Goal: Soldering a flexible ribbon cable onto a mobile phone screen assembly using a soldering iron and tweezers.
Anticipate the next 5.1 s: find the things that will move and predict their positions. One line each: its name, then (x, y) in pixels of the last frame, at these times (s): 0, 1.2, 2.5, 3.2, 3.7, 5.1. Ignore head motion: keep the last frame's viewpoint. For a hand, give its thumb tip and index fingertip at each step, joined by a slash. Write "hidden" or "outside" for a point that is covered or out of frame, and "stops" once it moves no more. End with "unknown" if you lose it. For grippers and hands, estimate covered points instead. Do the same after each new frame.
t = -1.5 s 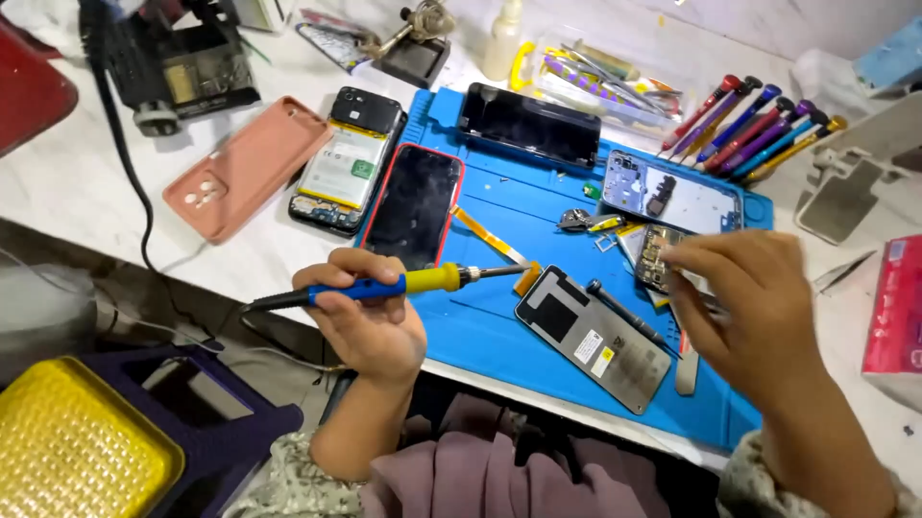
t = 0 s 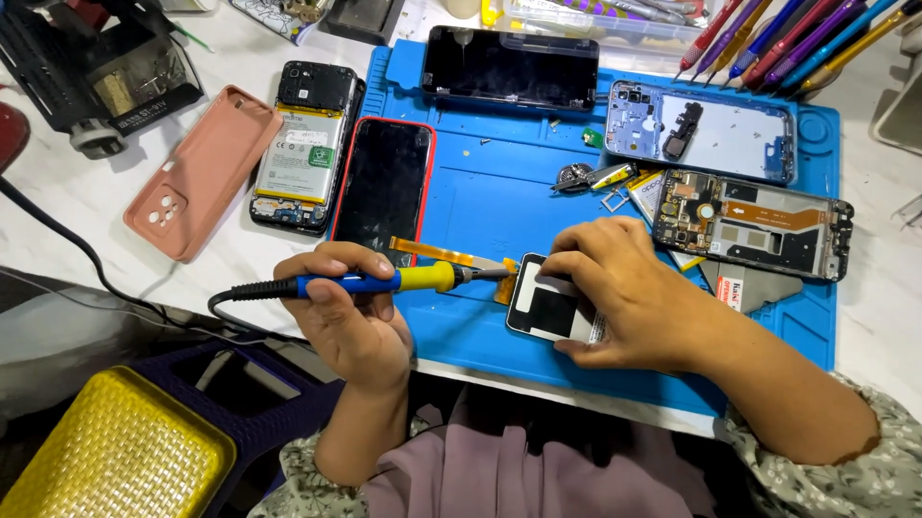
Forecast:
gray precision screwdriver: (582, 264) (582, 264) (582, 264) (582, 264) (609, 272) (602, 259)
left hand: (310, 282)/(334, 273) (309, 285)/(332, 281) (343, 281)/(300, 222) (357, 291)/(323, 267) (320, 289)/(313, 267) (311, 283)/(299, 258)
right hand: (560, 348)/(541, 270) (558, 348)/(542, 270) (561, 348)/(540, 269) (616, 280)/(608, 226) (655, 281)/(654, 271) (779, 295)/(773, 208)

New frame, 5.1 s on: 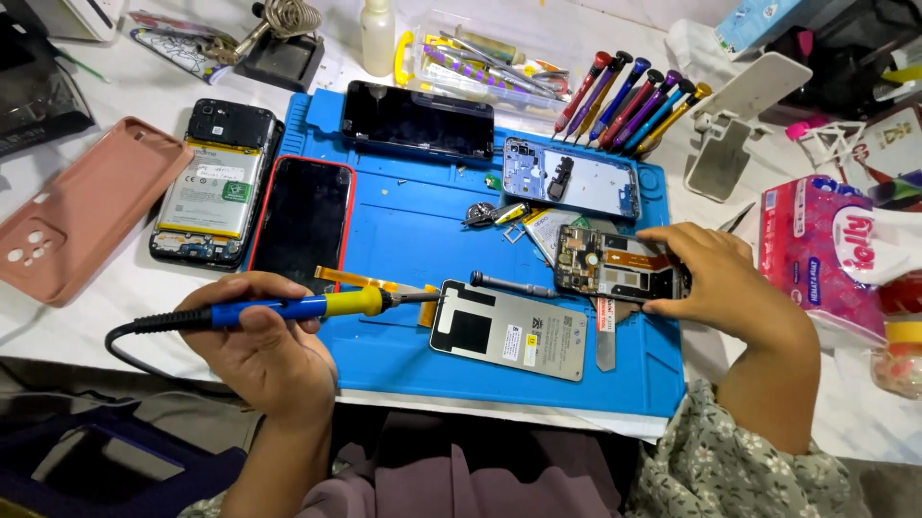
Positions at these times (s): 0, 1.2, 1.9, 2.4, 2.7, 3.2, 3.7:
light blue phone back housing: (571, 180) (573, 182) (677, 175) (605, 192) (594, 187) stops
black phone midframe with circuit board: (619, 266) (621, 293) stops
left hand: (251, 310)/(233, 289) (261, 318)/(243, 294) (262, 321)/(244, 299) (263, 318)/(244, 296) (263, 323)/(243, 298) (262, 324)/(243, 299) (279, 320)/(237, 295)
right hand: (647, 309)/(636, 241) (603, 228)/(593, 146) (699, 237)/(727, 137) (629, 242)/(639, 160) (611, 243)/(631, 157) (719, 239)/(716, 206) outside/(914, 274)

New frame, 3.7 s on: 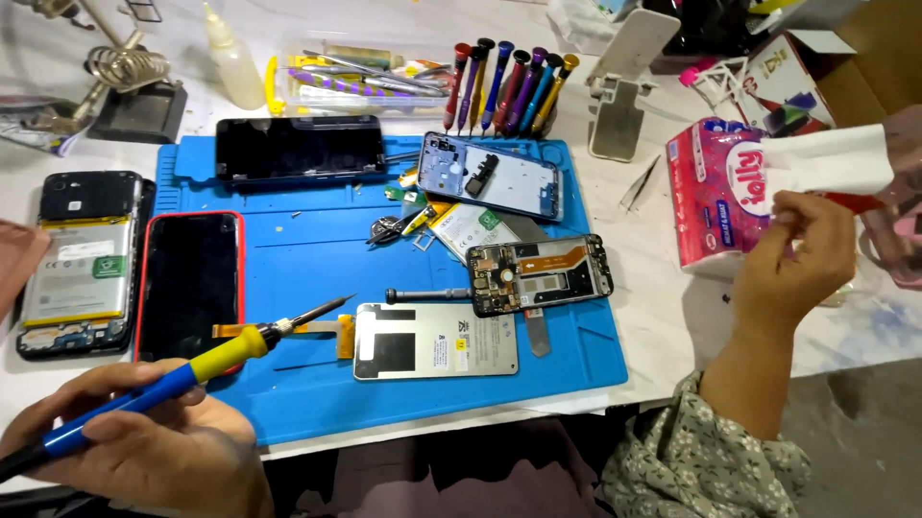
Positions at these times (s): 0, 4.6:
blue and yellow soldering iron: (184, 377) (85, 390)
left hand: (97, 415)/(65, 394) outside

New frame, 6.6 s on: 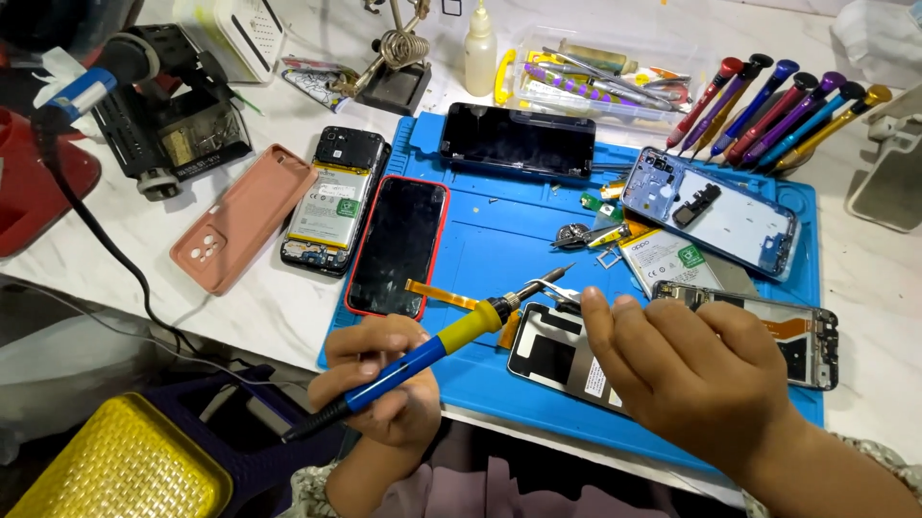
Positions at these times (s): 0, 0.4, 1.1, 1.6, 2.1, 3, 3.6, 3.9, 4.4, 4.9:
blue and yellow soldering iron: (438, 344) (456, 333) (459, 323) (474, 324) stops
left hand: (383, 410)/(370, 373) (413, 387)/(341, 350) (427, 381)/(380, 379) (449, 394)/(402, 389) (457, 401)/(414, 393) (453, 399)/(405, 392) (444, 392)/(398, 385) (443, 394)/(398, 386) (437, 396)/(394, 385) (439, 401)/(387, 374)
right hand: (604, 306)/(587, 306) (620, 287)/(603, 299) (608, 295)/(584, 292) (592, 299)/(582, 296) (591, 312)/(581, 321) (615, 296)/(582, 290) (601, 300)/(577, 291) (599, 300)/(574, 296) (605, 294)/(582, 296) (596, 311)/(584, 311)

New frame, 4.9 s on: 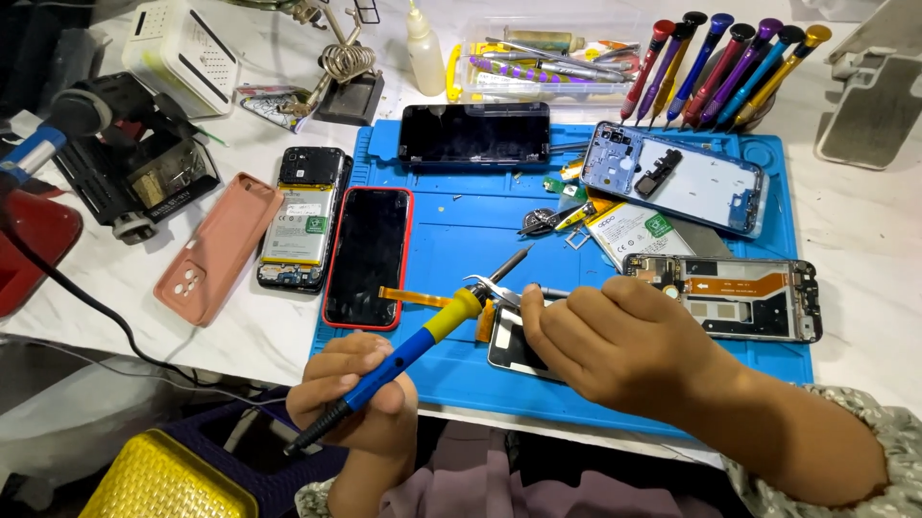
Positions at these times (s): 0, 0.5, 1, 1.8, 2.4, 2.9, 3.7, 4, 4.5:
blue and yellow soldering iron: (428, 332) (431, 329) (432, 333) (439, 324) (438, 326) (445, 316) (369, 289) (381, 307) (403, 308)
curved metal tweezers: (511, 296) (513, 293) (515, 297) (517, 288) (515, 289) (522, 283) (557, 261) (550, 266) (556, 261)
left hand: (394, 406)/(346, 386) (394, 395)/(363, 381) (394, 397)/(359, 386) (401, 388)/(377, 377) (407, 393)/(371, 374) (416, 375)/(393, 366) (317, 343)/(313, 331) (324, 352)/(322, 337) (340, 349)/(338, 333)
right hand: (541, 298)/(531, 299) (543, 290)/(534, 296) (543, 295)/(539, 300) (544, 282)/(542, 291) (540, 286)/(536, 290) (554, 280)/(547, 288) (571, 282)/(559, 271) (560, 285)/(543, 285) (567, 275)/(548, 291)

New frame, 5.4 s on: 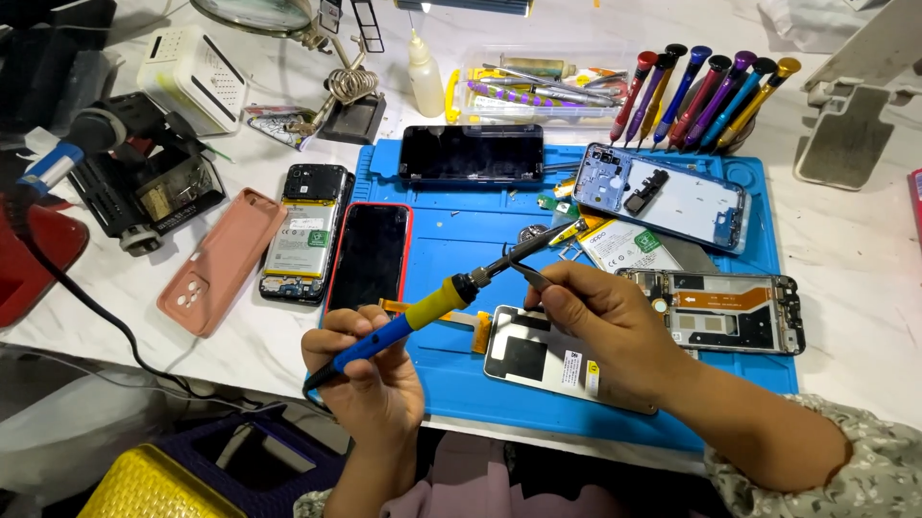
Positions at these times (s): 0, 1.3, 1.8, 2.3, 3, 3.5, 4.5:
curved metal tweezers: (537, 281) (531, 293) (528, 294) (528, 292) (531, 289) (526, 293) (543, 311)
left hand: (351, 369)/(347, 348) (341, 353)/(342, 342) (357, 352)/(346, 334) (361, 354)/(347, 338) (366, 353)/(352, 338) (358, 350)/(345, 335) (348, 354)/(351, 340)
right hand: (547, 290)/(527, 309) (537, 303)/(512, 302) (537, 304)/(507, 306) (538, 300)/(509, 309) (546, 296)/(523, 314) (537, 301)/(510, 312) (527, 324)/(506, 307)

